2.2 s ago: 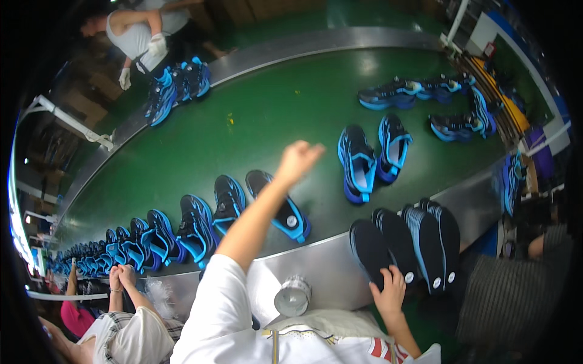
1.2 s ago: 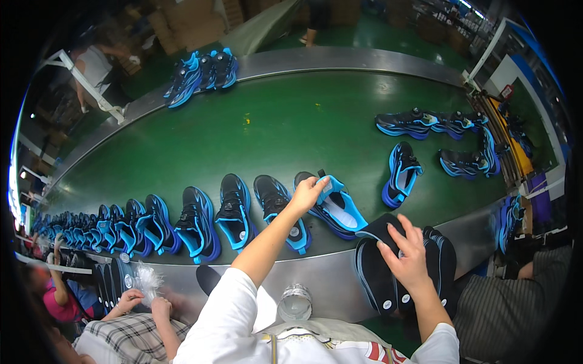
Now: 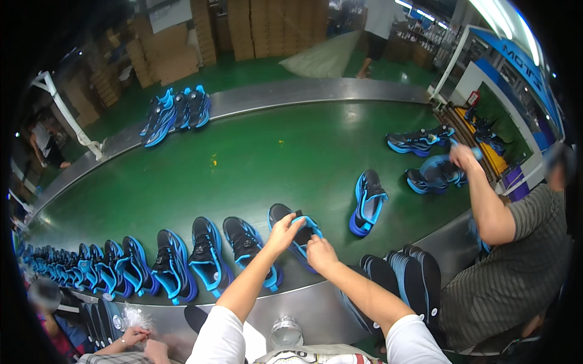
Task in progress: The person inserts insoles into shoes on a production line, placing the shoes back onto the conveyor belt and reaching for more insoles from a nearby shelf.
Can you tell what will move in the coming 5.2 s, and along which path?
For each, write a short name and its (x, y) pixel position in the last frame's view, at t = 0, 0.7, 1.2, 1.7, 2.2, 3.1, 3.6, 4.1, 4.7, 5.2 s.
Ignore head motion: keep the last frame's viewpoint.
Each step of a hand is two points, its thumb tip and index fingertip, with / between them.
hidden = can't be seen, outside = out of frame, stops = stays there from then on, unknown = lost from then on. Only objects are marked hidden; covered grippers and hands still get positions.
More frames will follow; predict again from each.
black and blue sneaker: (296, 235) (302, 238) (289, 239) (286, 239) (290, 243) (289, 242) (289, 245) (286, 245) (287, 245) (291, 244)
black and blue insole: (305, 237) (307, 241) (295, 241) (292, 242) (293, 244) (294, 247) (300, 254) stops
black and blue insole: (381, 280) (381, 280) (381, 280) (381, 280) (381, 280) (381, 280) (381, 280) (381, 280) (381, 280) (407, 274)
left hand: (299, 220)/(296, 217) (301, 219)/(293, 219) (280, 218)/(279, 227) (276, 218)/(276, 227) (279, 220)/(281, 227) (279, 221)/(269, 217) (286, 246)/(291, 235) (276, 229)/(270, 226) (293, 240)/(288, 240) (295, 233)/(292, 241)
right hand: (310, 249)/(311, 246) (309, 261)/(314, 253) (285, 250)/(285, 248) (279, 249)/(275, 240) (282, 254)/(275, 240) (298, 278)/(311, 271) (317, 291)/(320, 285) (339, 242)/(348, 227) (366, 270)/(369, 254) (408, 295)/(418, 283)

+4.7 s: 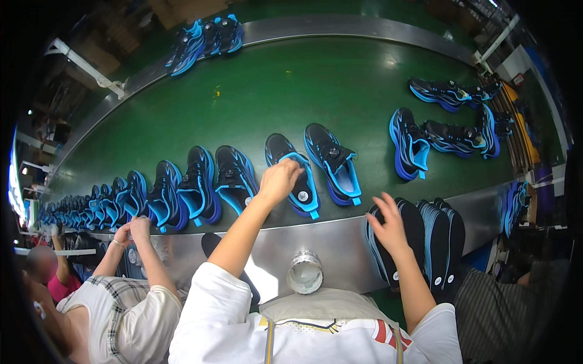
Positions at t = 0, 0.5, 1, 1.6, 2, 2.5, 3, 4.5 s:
black and blue sneaker: (332, 164) (332, 164) (335, 161) (344, 170) (343, 168) (341, 169) (341, 170) (345, 162)
black and blue insole: (410, 232) (415, 234) (407, 191) (352, 172) (352, 175) (346, 177) (346, 174) (354, 178)
left hand: (298, 170)/(293, 170) (299, 162)/(294, 170) (345, 160)/(332, 143) (346, 148)/(333, 159) (342, 149)/(332, 162) (339, 153)/(329, 165) (339, 153)/(331, 163) (342, 154)/(335, 146)
right hand: (372, 217)/(377, 201) (411, 258)/(424, 248) (411, 204)/(410, 201) (352, 186)/(356, 183) (359, 195)/(361, 193) (350, 193)/(352, 191) (346, 186)/(336, 174) (351, 207)/(359, 203)

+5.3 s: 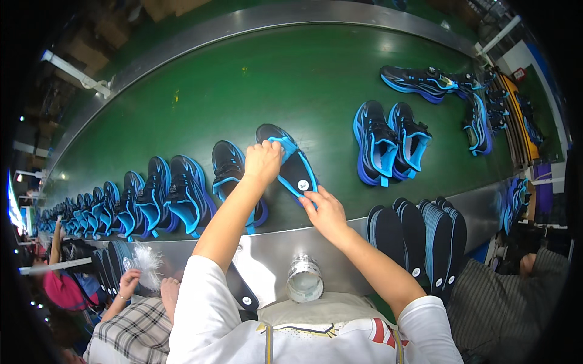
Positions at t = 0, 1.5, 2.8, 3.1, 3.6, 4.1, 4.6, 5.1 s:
black and blue sneaker: (374, 143) (375, 142) (362, 155) (363, 157) (361, 157) (362, 158) (362, 156) (373, 160)
black and blue insole: (386, 238) (407, 239) (380, 157) (379, 161) (372, 158) (374, 158) (384, 162) (411, 162)
left hand: (281, 153)/(272, 150) (382, 153)/(388, 126) (371, 135)/(363, 142) (372, 134)/(362, 141) (368, 135)/(362, 143) (365, 139)/(362, 125) (365, 145)/(359, 135) (373, 166)/(369, 165)
right hand: (304, 202)/(307, 194) (406, 271)/(421, 253) (372, 171)/(376, 166) (380, 181)/(380, 180) (368, 176)/(366, 175) (374, 177)/(373, 176) (372, 192)/(378, 187) (382, 222)/(383, 211)

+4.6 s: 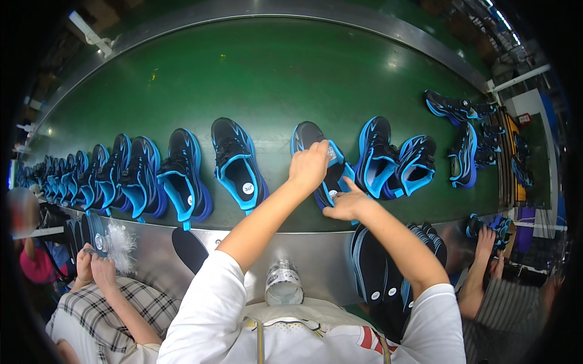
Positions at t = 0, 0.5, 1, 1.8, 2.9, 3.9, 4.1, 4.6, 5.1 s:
black and blue sneaker: (322, 167) (329, 175) (317, 164) (314, 158) stops
black and blue sneaker: (376, 157) (376, 157) (376, 157) (376, 160) (358, 178) (353, 176) (356, 177) (360, 181) (363, 179)
black and blue insole: (392, 271) (392, 271) (392, 271) (415, 258) (376, 190) (352, 183) (358, 184) (364, 195) (364, 195)
left hand: (328, 156)/(323, 145) (330, 181)/(326, 180) (295, 137)/(294, 143) (379, 155)/(386, 137) (368, 157)/(347, 162) (366, 163)/(351, 160) (361, 160)/(359, 146) (359, 187)/(355, 179) (352, 168)/(349, 163)
right hand: (326, 207)/(337, 203) (332, 241)/(336, 230) (331, 218)/(340, 203) (400, 283)/(414, 274) (369, 208)/(376, 202) (357, 199)/(358, 196) (360, 205)/(362, 202) (373, 232)/(378, 226) (373, 223)/(377, 215)

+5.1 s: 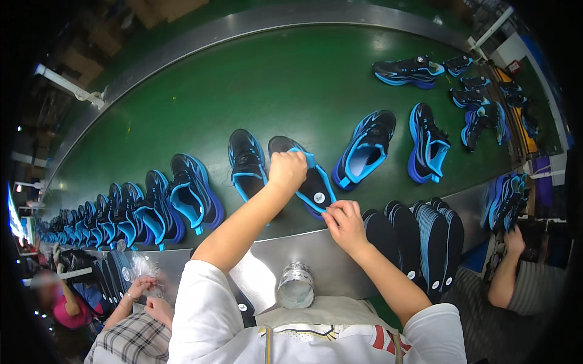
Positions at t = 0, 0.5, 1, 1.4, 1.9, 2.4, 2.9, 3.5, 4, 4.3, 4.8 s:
black and blue sneaker: (364, 149) (364, 149) (367, 150) (372, 161) (374, 158) (367, 153) (364, 156) (377, 155) (374, 160) stops
black and blue sneaker: (426, 143) (426, 143) (426, 143) (426, 143) (426, 143) (426, 143) (434, 142) (395, 145) (402, 150) stops
left hand: (297, 168)/(292, 164) (277, 142)/(279, 148) (368, 155)/(369, 138) (395, 122)/(383, 124) (373, 139)/(375, 125) (360, 128)/(357, 123) (361, 143)/(352, 134) (364, 141)/(357, 142) (339, 286)/(336, 280) (349, 273)/(353, 264) (346, 283)/(344, 279)
right hand: (327, 219)/(328, 210) (384, 261)/(393, 246) (384, 278)/(399, 263) (388, 277)/(401, 258) (361, 203)/(372, 191) (399, 183)/(419, 163) (445, 140)/(453, 140) (391, 184)/(396, 173) (399, 194)/(406, 181) (355, 256)/(342, 245) (358, 251)/(334, 254)

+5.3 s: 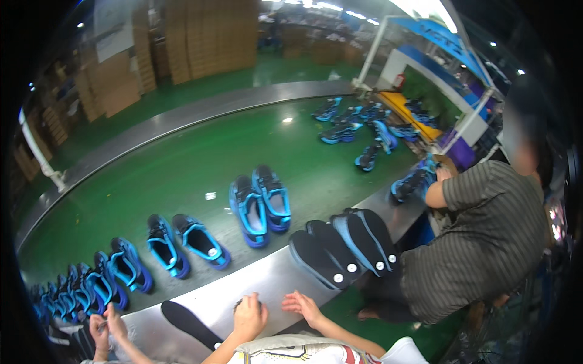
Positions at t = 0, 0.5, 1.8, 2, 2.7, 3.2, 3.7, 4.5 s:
left hand: (265, 308)/(261, 304) (261, 303)/(258, 299) (371, 299)/(376, 293) (410, 338)/(415, 334) outside unknown
right hand: (299, 292)/(288, 297) (366, 330)/(355, 332) (400, 356)/(399, 356) outside unknown

